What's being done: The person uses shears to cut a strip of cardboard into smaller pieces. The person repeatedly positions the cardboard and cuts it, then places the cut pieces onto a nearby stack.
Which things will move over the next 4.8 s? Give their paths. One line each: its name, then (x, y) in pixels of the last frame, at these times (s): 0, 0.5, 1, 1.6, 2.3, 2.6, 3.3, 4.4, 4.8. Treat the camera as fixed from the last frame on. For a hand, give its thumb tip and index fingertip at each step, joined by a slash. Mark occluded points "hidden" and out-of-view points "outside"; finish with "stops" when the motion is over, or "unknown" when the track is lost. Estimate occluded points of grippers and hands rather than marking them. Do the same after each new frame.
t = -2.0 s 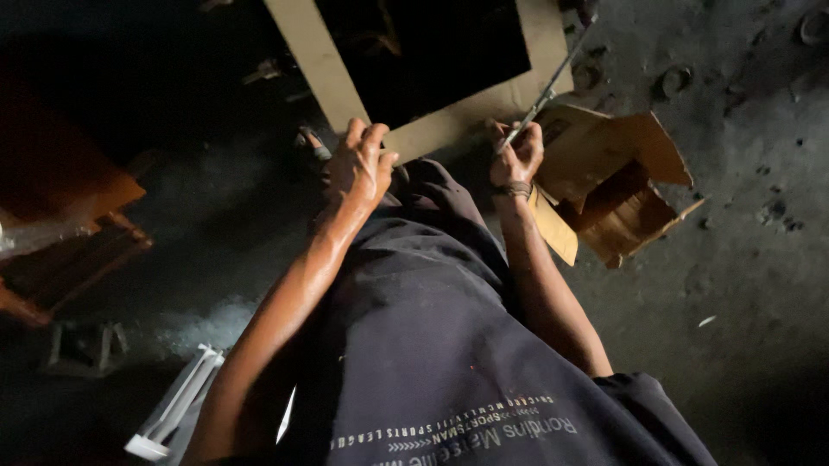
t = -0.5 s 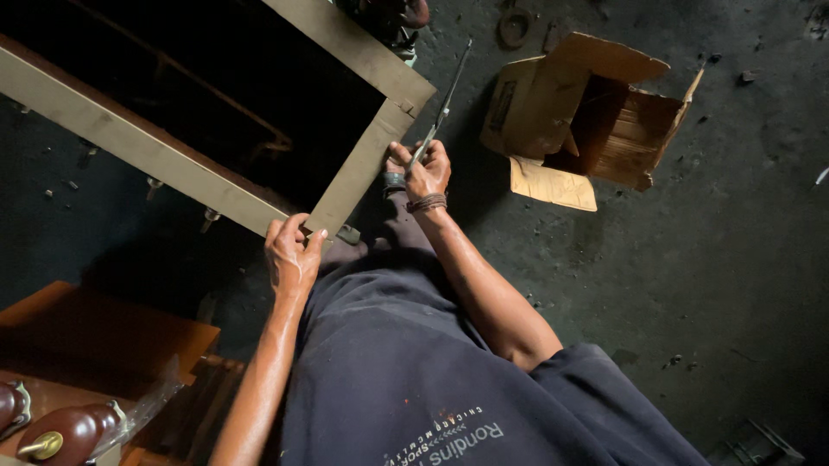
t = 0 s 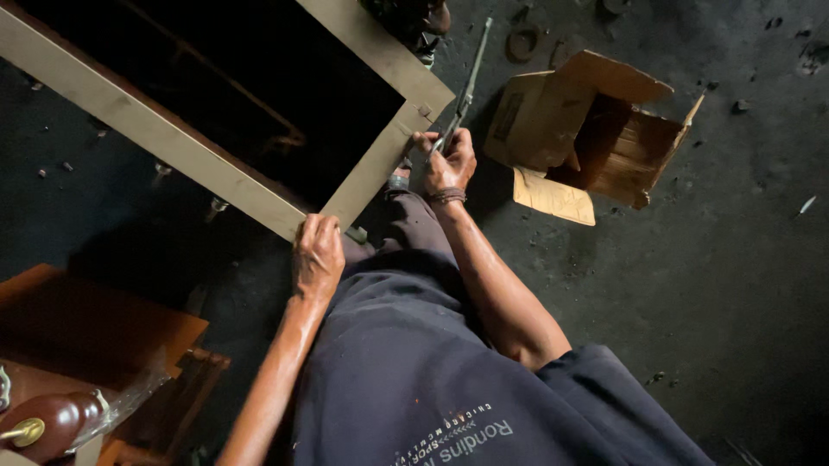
large metal shears: (465, 101) (476, 92) (445, 144) (347, 196) (205, 157) (195, 144) (171, 121) outside (81, 220)
left hand: (347, 209)/(344, 201) (353, 209)/(341, 208) (367, 206)/(336, 189) (228, 248)/(220, 252) (81, 219)/(79, 224) outside outside outside outside
right hand: (412, 112)/(435, 123) (416, 99)/(442, 103) (417, 97)/(433, 95) (326, 237)/(340, 198) (200, 211)/(212, 177) (171, 190)/(196, 161) (126, 145)/(161, 150) outside (73, 314)/(98, 254)

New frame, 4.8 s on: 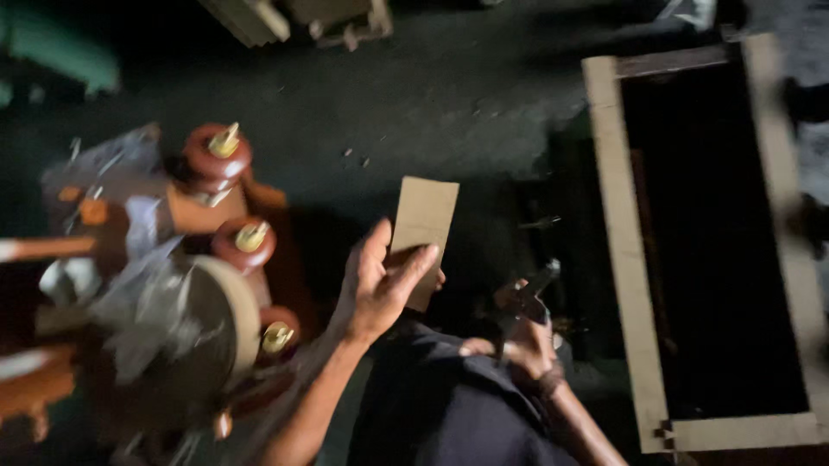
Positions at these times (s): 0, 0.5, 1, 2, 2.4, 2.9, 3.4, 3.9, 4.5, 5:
large metal shears: (532, 298) (367, 389) (315, 454) (331, 418) (339, 408) (349, 395) (350, 389) (369, 370) (391, 336) (368, 328)
tan cardboard strip: (420, 241) (283, 380) outside (246, 413) (268, 399) (277, 396) (292, 398) (313, 391) (311, 380) (279, 426)
left hand: (432, 251)/(429, 242) (303, 378)/(305, 364) (234, 446)/(245, 442) (267, 397)/(264, 400) (289, 383)/(291, 385) (302, 375)/(304, 376) (316, 378)/(318, 380) (338, 366)/(334, 353) (343, 353)/(340, 334) outside/(284, 457)
right hand: (467, 344)/(487, 309) outside/(369, 397) outside outside/(351, 451) outside/(345, 423) outside/(351, 408) (364, 462)/(345, 399) (398, 435)/(367, 380) (376, 416)/(394, 395) (329, 402)/(350, 386)

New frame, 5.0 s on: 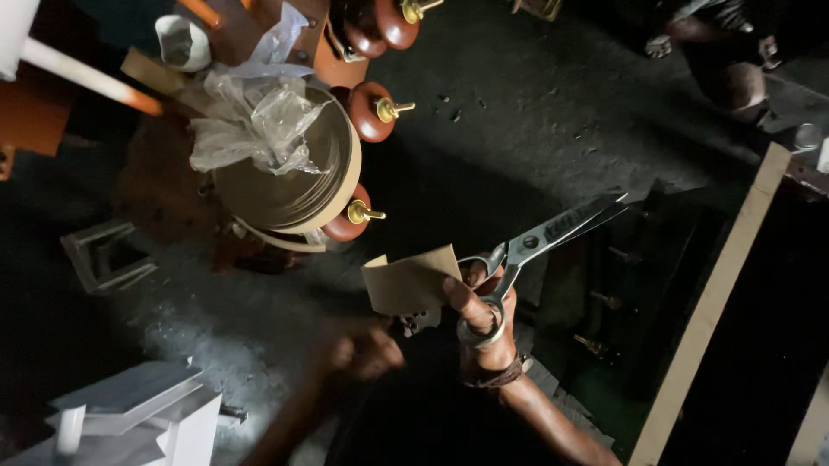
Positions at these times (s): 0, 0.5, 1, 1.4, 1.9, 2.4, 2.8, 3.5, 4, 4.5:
large metal shears: (526, 246) (496, 274) (450, 310) (453, 301) (461, 294) (469, 290) (468, 288) (447, 286) (460, 297) (446, 299)
tan cardboard strip: (411, 282) (346, 273) (366, 239) (374, 235) (374, 235) (366, 232) (365, 231) (379, 227) (381, 200) (392, 180)
left hand: (390, 348)/(398, 310) (381, 269)/(397, 228) (428, 248)/(409, 211) (451, 249)/(435, 214) (452, 262)/(456, 243) (457, 252)/(463, 243) (456, 246)/(458, 246) (425, 241)/(428, 230) (421, 245)/(421, 230) (430, 263)/(423, 262)
right hand: (450, 289)/(471, 287) (422, 337)/(447, 298) (451, 417)/(423, 346) (435, 415)/(425, 318) (436, 400)/(439, 282) (452, 375)/(453, 267) (454, 359)/(449, 308) (428, 383)/(429, 312) (478, 412)/(454, 341) (437, 405)/(429, 310)

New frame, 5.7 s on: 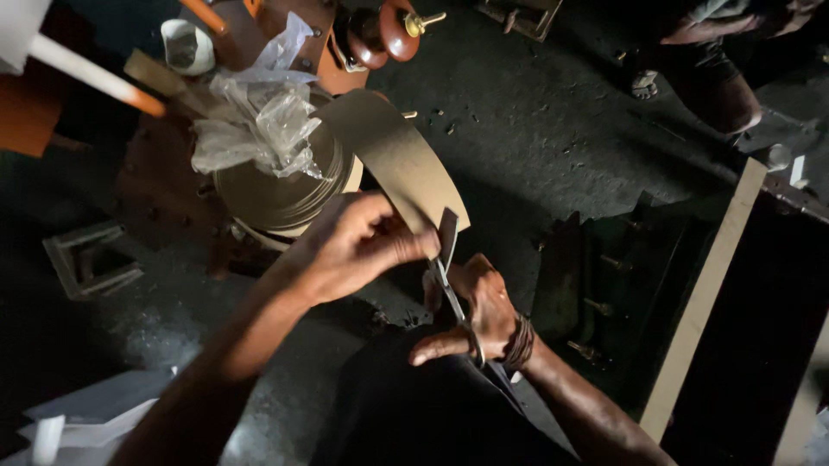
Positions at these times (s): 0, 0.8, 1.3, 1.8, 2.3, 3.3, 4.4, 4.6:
large metal shears: (444, 280) (565, 235) (454, 291) (475, 285) (454, 307) (465, 243) (283, 279) (251, 272)
tan cardboard strip: (399, 158) (411, 210) (399, 192) (399, 207) (403, 205) (386, 254) (283, 166) (289, 163)
left hand: (426, 244)/(429, 236) (430, 244)/(432, 254) (457, 232)/(455, 236) (467, 248)/(460, 263) (440, 250)/(439, 268) (340, 318)/(350, 300) (212, 216)/(212, 204) (214, 214)/(214, 199)
right hand: (419, 365)/(434, 301) (455, 260)/(496, 233) (441, 403)/(427, 276) (470, 372)/(448, 278) (449, 389)/(436, 298) (393, 270)/(414, 251) (279, 341)/(285, 315) (237, 339)/(250, 305)

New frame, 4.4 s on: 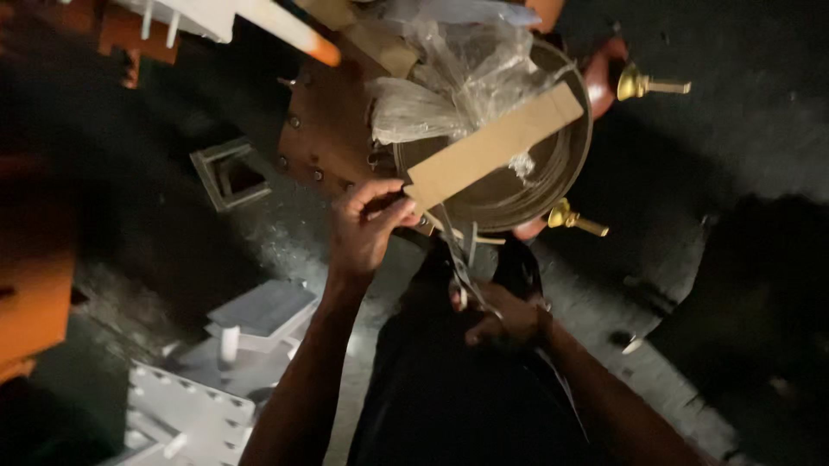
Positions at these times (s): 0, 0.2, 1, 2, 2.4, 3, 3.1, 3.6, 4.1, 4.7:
large metal shears: (460, 265) (435, 261) (419, 225) (420, 222) (482, 314) (447, 314) (446, 313) (456, 313) (456, 301) (450, 293)
tan cardboard strip: (492, 146) (501, 143) (494, 134) (497, 122) (496, 175) (500, 201) (501, 198) (504, 199) (503, 195) (496, 182)
left hand: (408, 204)/(404, 186) (409, 200)/(407, 180) (399, 186)/(399, 164) (400, 191)/(396, 172) (420, 249)/(419, 238) (450, 276)/(454, 274) (452, 275)/(455, 275) (465, 271)/(460, 261) (462, 267)/(460, 263) (455, 268)/(442, 271)
right hand: (465, 342)/(455, 299) (434, 343)/(428, 291) (413, 288)/(401, 222) (412, 289)/(421, 247) (455, 361)/(466, 316) (409, 365)/(436, 311) (408, 361)/(434, 319) (415, 361)/(441, 313) (428, 340)/(445, 324) (420, 327)/(441, 333)

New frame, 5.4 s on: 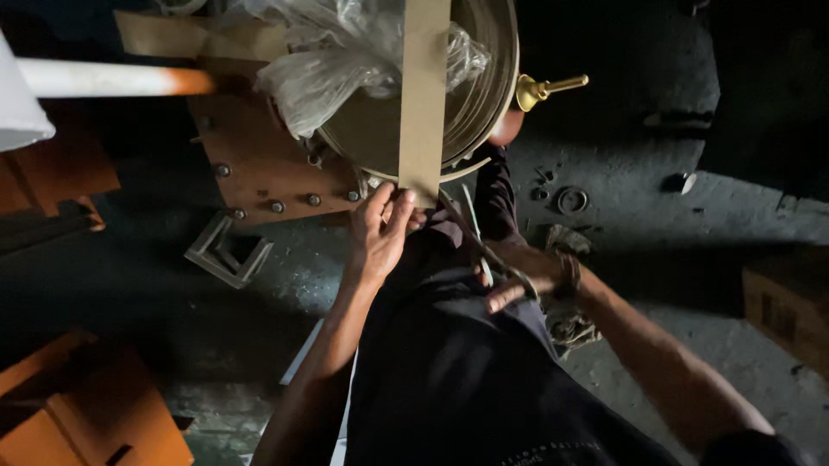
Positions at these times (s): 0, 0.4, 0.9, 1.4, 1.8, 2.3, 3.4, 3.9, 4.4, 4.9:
large metal shears: (479, 246) (449, 222) (431, 214) (429, 210) (422, 213) (514, 124) (480, 208) (412, 216) (407, 211) (421, 216)
tan cardboard strip: (424, 91) (412, 74) (406, 68) (410, 68) (412, 73) (386, 65) (420, 85) (420, 90) (426, 80) (434, 84)
left hand: (413, 193)/(413, 199) (384, 189)/(390, 197) (377, 189)/(388, 201) (383, 195)/(392, 197) (385, 195)/(397, 209) (369, 175)/(371, 161) (363, 179)/(372, 183) (361, 187)/(357, 182) (371, 189)/(376, 192) (381, 197)/(386, 197)
right hand: (486, 312)/(473, 274) (480, 286)/(462, 252) (473, 270)/(473, 240) (458, 261)/(484, 236) (441, 263)/(454, 244) (492, 165)/(470, 177) (471, 272)/(464, 207) (437, 277)/(424, 247) (418, 260)/(430, 245) (430, 265)/(448, 244)

